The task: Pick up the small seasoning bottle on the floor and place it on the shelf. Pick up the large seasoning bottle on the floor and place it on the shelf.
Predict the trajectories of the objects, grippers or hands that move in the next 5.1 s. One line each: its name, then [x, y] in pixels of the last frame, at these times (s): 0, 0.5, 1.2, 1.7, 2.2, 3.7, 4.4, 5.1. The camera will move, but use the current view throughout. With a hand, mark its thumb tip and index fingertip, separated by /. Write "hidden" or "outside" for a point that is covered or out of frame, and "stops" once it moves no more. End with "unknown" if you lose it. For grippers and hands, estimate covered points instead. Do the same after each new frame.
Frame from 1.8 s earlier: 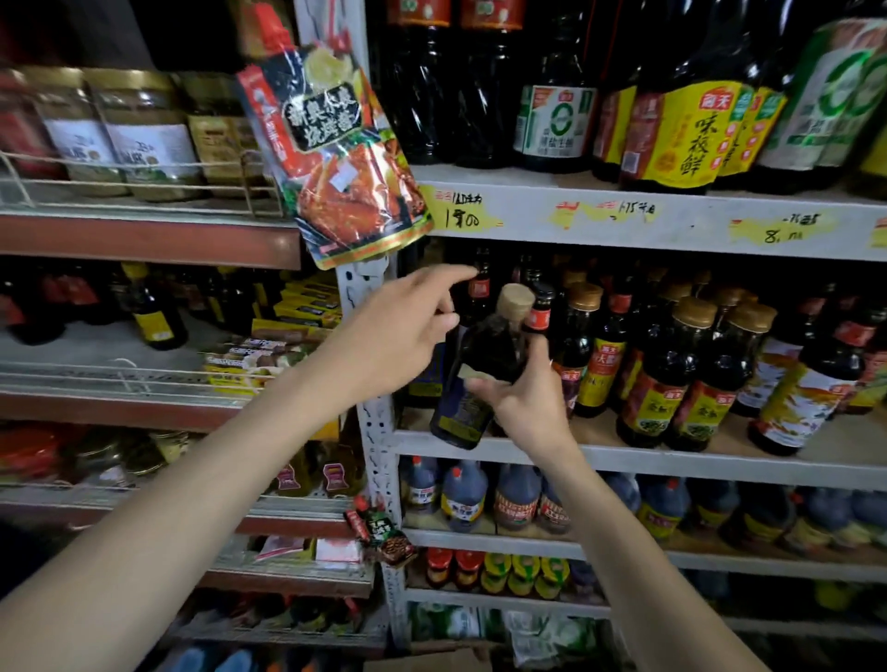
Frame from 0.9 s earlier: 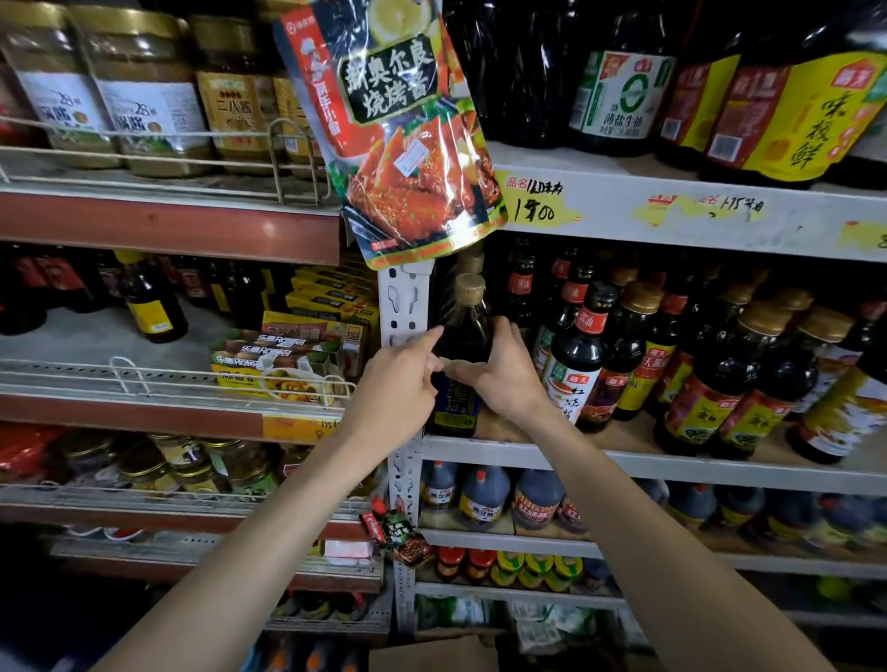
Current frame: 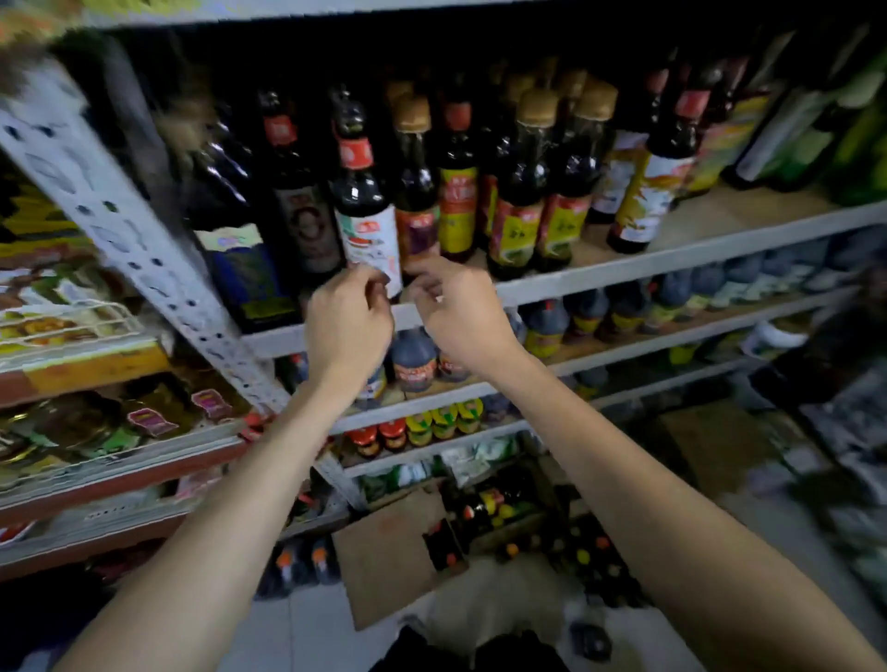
soybean paste jar with purple and yellow label: [590, 640] [590, 640] [588, 641] [590, 620] [593, 589] [573, 533] [571, 541] [567, 496]
left hand: [370, 279]/[379, 279] [638, 432]/[621, 450] [596, 540]/[593, 543] [594, 590]/[605, 576] [607, 585]/[616, 586] [595, 545]/[592, 501] [574, 549]/[587, 528] [573, 504]/[574, 473]
right hand: [421, 287]/[412, 270] [693, 461]/[686, 451] [585, 631]/[613, 628] [598, 611]/[614, 603] [646, 571]/[637, 572] [581, 511]/[623, 498] [612, 532]/[620, 506] [574, 471]/[611, 466]

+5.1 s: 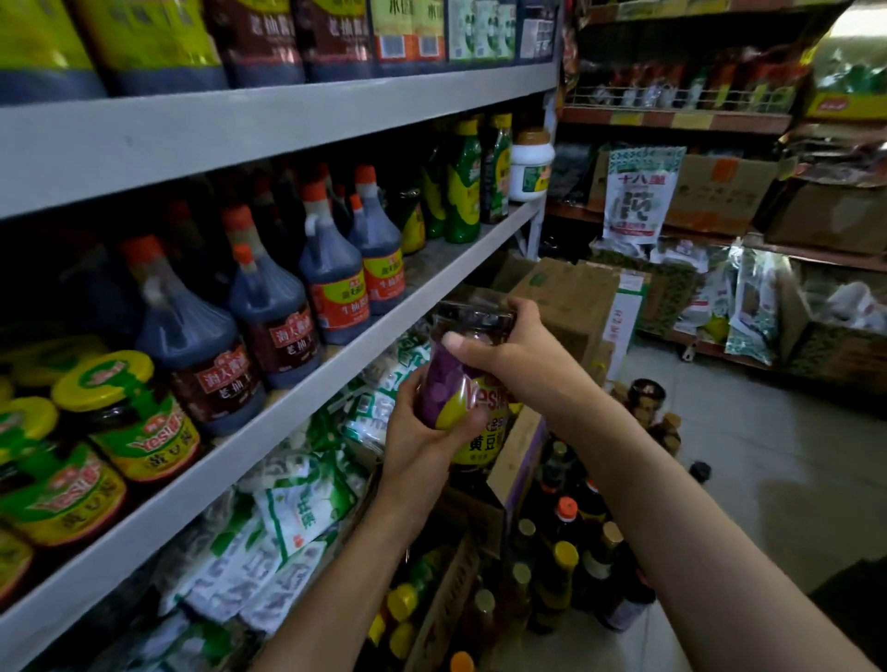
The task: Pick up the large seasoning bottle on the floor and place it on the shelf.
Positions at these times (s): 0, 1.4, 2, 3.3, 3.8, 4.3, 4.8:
soybean paste jar with purple and yellow label: [464, 388] [412, 242] [416, 245] hidden hidden hidden hidden
tall oyster sauce bottle with yellow cap: [554, 586] hidden hidden [576, 576] [522, 487] [509, 498] [500, 508]
pale cooking wine bottle with orange and cream label: [513, 600] hidden hidden hidden hidden hidden [577, 576]
left hand: [489, 410]/[448, 363] [361, 374]/[367, 349] [365, 382]/[368, 350] [577, 592]/[555, 520] [539, 466]/[547, 481] [534, 485]/[536, 488] [535, 496]/[534, 495]
right hand: [441, 335]/[496, 301] [393, 223]/[417, 186] [398, 229]/[412, 191] [566, 530]/[594, 523] [576, 463]/[570, 483] [514, 587]/[518, 574] [585, 499]/[604, 505]

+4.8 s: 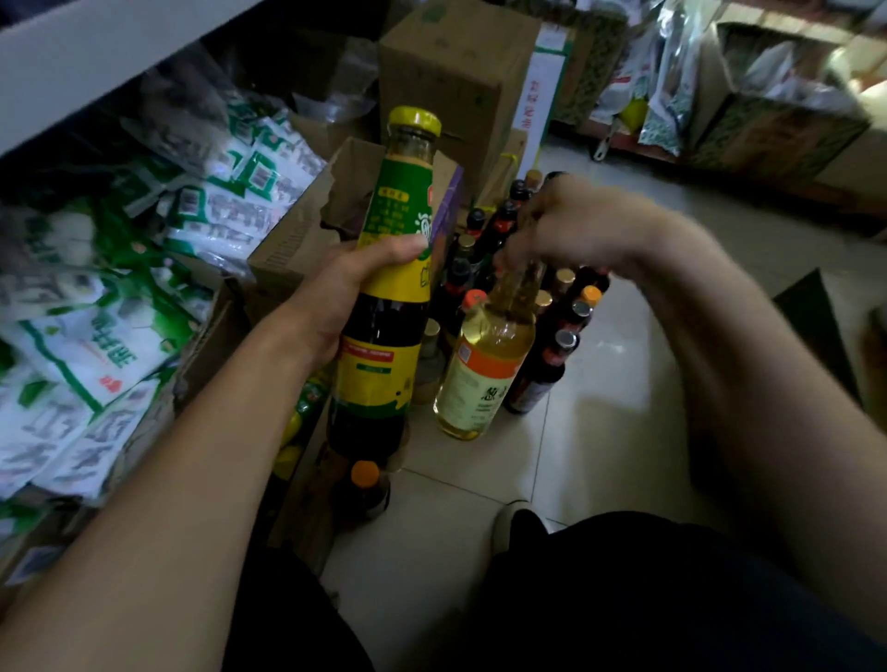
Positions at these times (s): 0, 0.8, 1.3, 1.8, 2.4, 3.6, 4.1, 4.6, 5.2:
tall oyster sauce bottle with yellow cap: [387, 288] [395, 235] hidden hidden hidden hidden hidden hidden hidden
pale cooking wine bottle with orange and cream label: [488, 353] [530, 212] outside hidden hidden hidden hidden hidden hidden
left hand: [430, 250]/[430, 260] [428, 189]/[431, 208] unknown
right hand: [499, 256]/[524, 256] [538, 59]/[579, 48] unknown

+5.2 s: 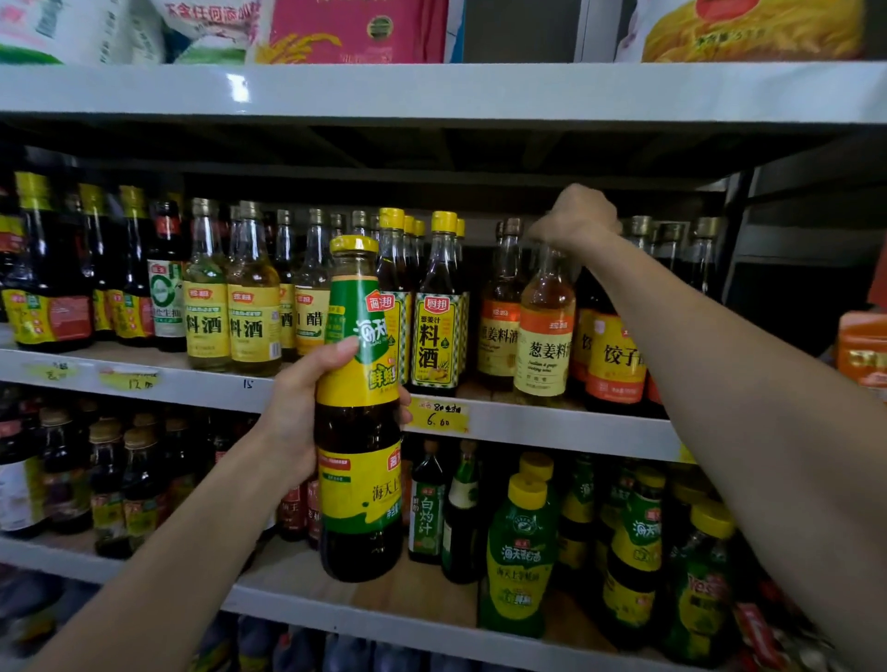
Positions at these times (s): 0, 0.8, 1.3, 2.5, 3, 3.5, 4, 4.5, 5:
tall oyster sauce bottle with yellow cap: [359, 409] [367, 421] [337, 442] [373, 488] [417, 520] [573, 641] outside outside [511, 660]
pale cooking wine bottle with orange and cream label: [546, 319] [549, 321] [549, 321] [498, 309] [499, 365] stops
tall oyster sauce bottle with yellow cap: hidden hidden hidden hidden hidden hidden [630, 581] [630, 581] [593, 532]
left hand: [371, 349]/[401, 363] [382, 366]/[403, 382] [354, 387]/[378, 398] [391, 427]/[417, 440] [432, 436]/[469, 466] [566, 569]/[600, 581] outside outside [519, 593]/[539, 626]
right hand: [533, 226]/[550, 233] [502, 219]/[510, 220] [506, 234]/[511, 226] [470, 316]/[520, 275] [455, 374]/[448, 369] [570, 512]/[563, 503] outside outside [602, 510]/[590, 480]

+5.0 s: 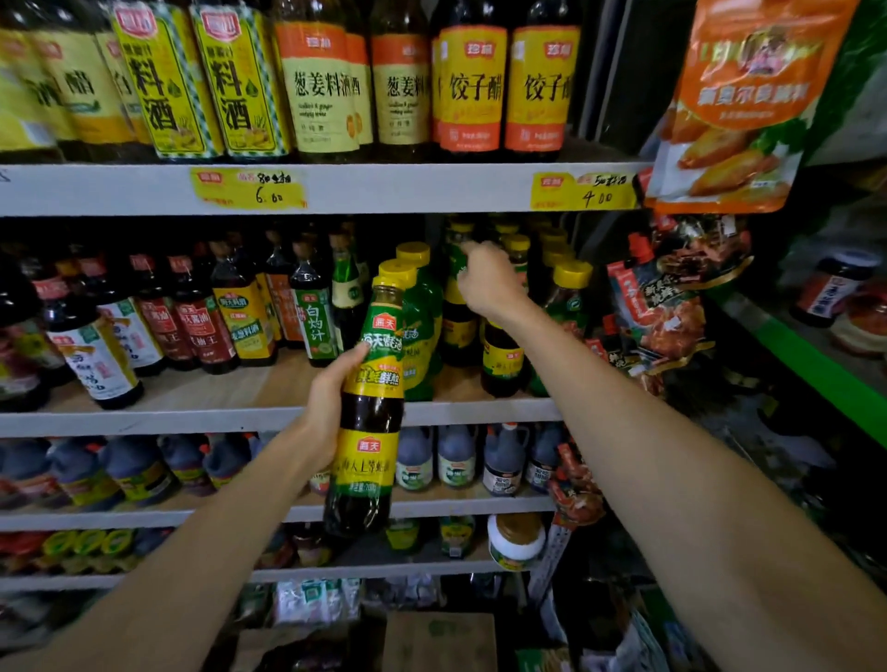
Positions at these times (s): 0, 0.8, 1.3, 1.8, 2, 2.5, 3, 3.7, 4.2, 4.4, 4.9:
tall oyster sauce bottle with yellow cap: [371, 402] [366, 415] [360, 399] [356, 402] [354, 404] [399, 402] [465, 325] [457, 317] [455, 316] [448, 317] [415, 350]
left hand: [374, 348]/[400, 374] [355, 358]/[387, 375] [346, 342]/[379, 362] [345, 345]/[375, 363] [343, 347]/[373, 364] [406, 358]/[426, 364] [395, 352]/[409, 354] [356, 398]/[357, 418] [294, 421]/[270, 440] [259, 405]/[242, 432] [208, 537]/[210, 549]
right hand: [468, 277]/[459, 254] [456, 235]/[452, 235] [454, 247]/[447, 218] [462, 245]/[455, 221] [453, 262]/[459, 223] [405, 343]/[412, 328] [445, 296]/[463, 274] [450, 286]/[463, 271] [452, 296]/[474, 261] [462, 295]/[471, 262] [344, 521]/[337, 508]

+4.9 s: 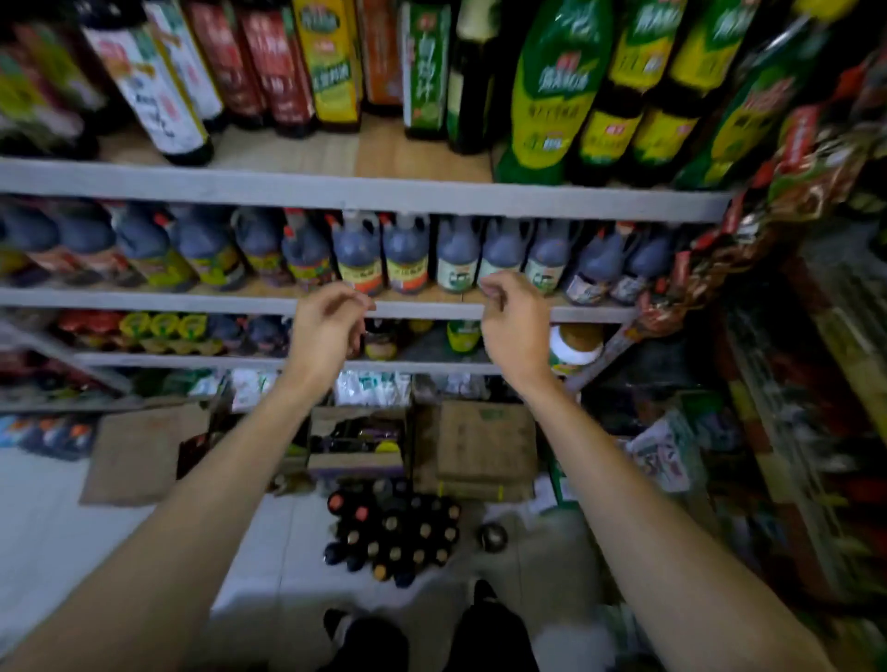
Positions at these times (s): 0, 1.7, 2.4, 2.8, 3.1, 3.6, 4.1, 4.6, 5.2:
soybean paste jar with green and yellow label: [491, 536] [477, 521] [443, 533] [420, 502] [411, 428] [420, 352] [421, 344] [423, 365] [423, 365]
left hand: [360, 302]/[370, 311] [430, 521]/[431, 519] [422, 493]/[440, 488] [399, 470]/[417, 468] [389, 435]/[394, 423] [390, 434]/[399, 432] [386, 450]/[393, 449] [390, 528]/[390, 528] [409, 545]/[404, 527]
right hand: [496, 298]/[485, 286] [475, 533]/[473, 516] [426, 505]/[426, 484] [401, 476]/[405, 448] [394, 402]/[404, 375] [405, 336]/[414, 309] [406, 331]/[415, 310] [408, 483]/[404, 477] [420, 533]/[419, 523]

